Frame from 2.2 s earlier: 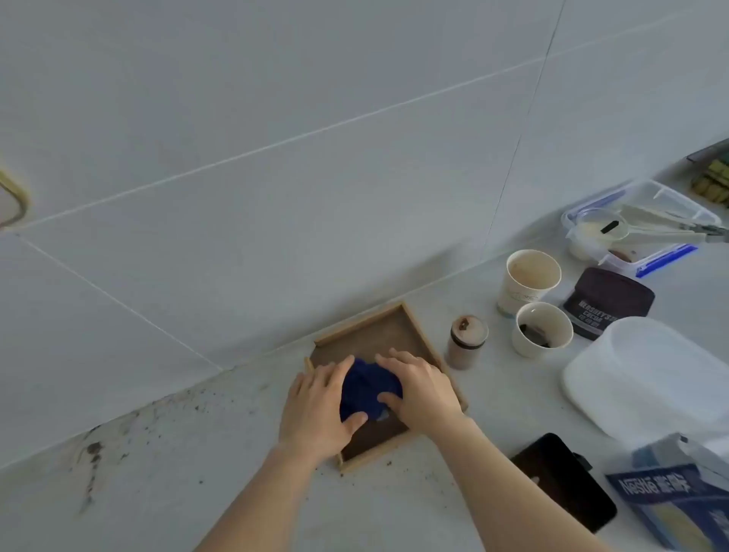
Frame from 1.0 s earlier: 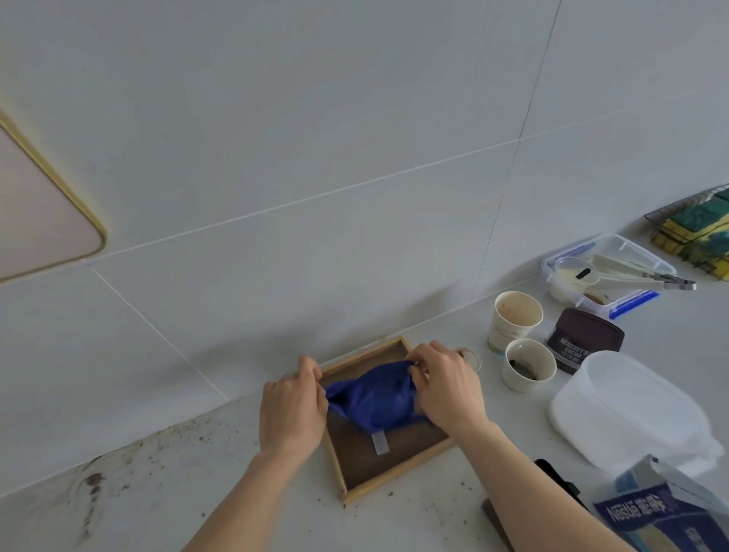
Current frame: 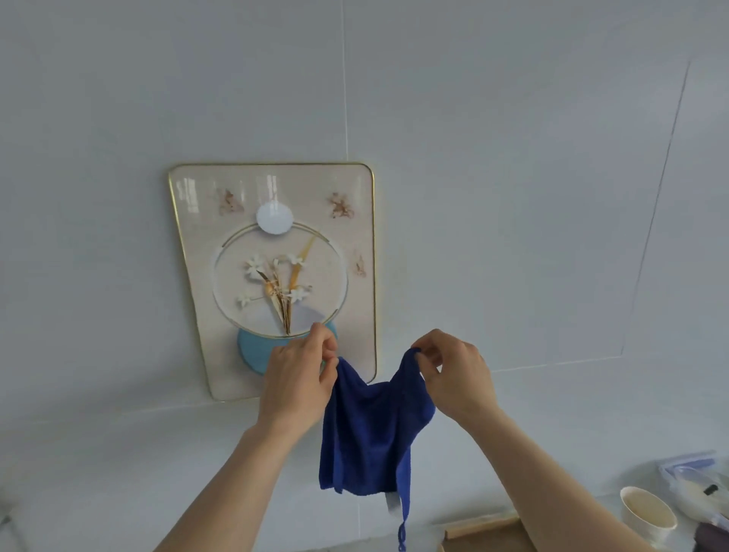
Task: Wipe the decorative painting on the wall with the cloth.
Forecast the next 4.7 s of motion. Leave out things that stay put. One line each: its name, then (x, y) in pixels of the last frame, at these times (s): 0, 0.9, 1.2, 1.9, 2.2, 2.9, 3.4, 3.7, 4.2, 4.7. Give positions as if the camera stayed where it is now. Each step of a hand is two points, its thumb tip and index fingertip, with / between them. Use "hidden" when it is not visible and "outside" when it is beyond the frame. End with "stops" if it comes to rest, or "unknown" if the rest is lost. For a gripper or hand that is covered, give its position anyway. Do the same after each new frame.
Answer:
blue cloth: (371, 427) (309, 395) (346, 355) (359, 245) (353, 252) (357, 265) (369, 303) (376, 297) (341, 195) (338, 211)
left hand: (334, 353)/(331, 348) (310, 296)/(303, 296) (331, 331)/(327, 334) (320, 269)/(310, 237) (317, 268)/(305, 229) (312, 270)/(303, 230) (313, 268)/(305, 232) (313, 269)/(304, 232) (318, 272)/(306, 234) (313, 270)/(297, 231)
right hand: (425, 358)/(412, 355) (360, 340)/(314, 377) (388, 307)/(340, 330) (355, 257)/(370, 214) (326, 265)/(346, 226) (340, 262)/(345, 242) (366, 315)/(350, 289) (387, 294)/(365, 282) (329, 198)/(336, 170) (320, 216)/(324, 192)

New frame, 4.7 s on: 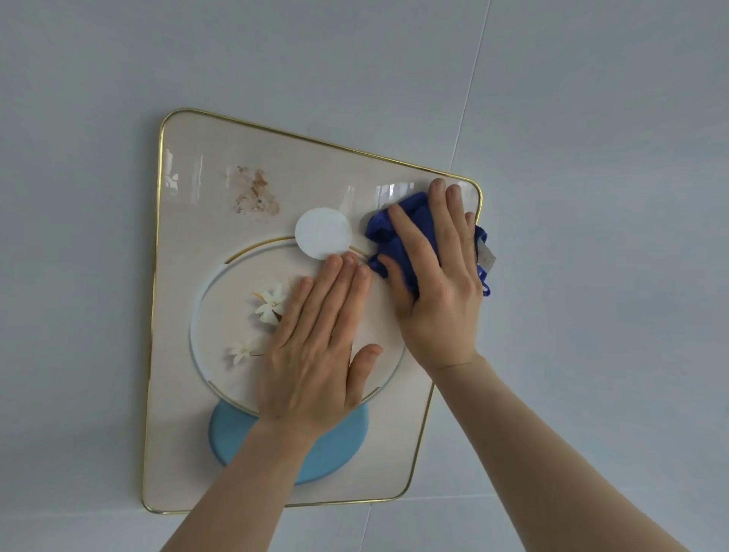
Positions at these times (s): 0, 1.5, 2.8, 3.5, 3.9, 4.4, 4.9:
blue cloth: (421, 241) (480, 382) (230, 188) (248, 215) (270, 281) (291, 340) (302, 421)
left hand: (370, 329)/(354, 261) (323, 296)/(311, 223) (177, 247)/(159, 182) (177, 247)/(158, 180) (179, 250)/(156, 179) (178, 250)/(154, 178) (165, 246)/(154, 180)
right hand: (392, 244)/(405, 210) (482, 366)/(458, 345) (189, 187)/(195, 151) (213, 224)/(208, 193) (235, 289)/(223, 254) (264, 354)/(250, 323) (289, 428)/(264, 409)

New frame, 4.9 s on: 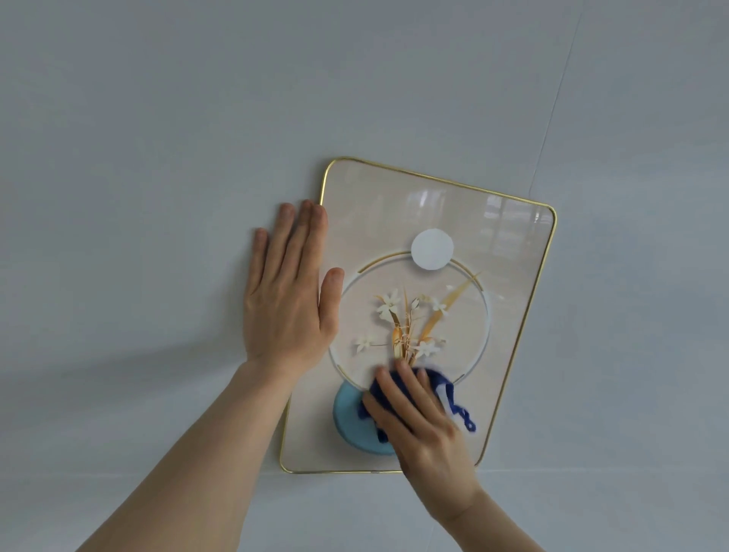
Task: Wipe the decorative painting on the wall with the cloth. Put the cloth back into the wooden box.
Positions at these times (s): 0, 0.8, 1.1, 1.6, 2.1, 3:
blue cloth: (408, 401) outside outside outside outside outside
left hand: (330, 262)/(312, 210) outside/(437, 495) outside outside outside outside
right hand: (397, 406)/(376, 391) outside outside outside outside outside

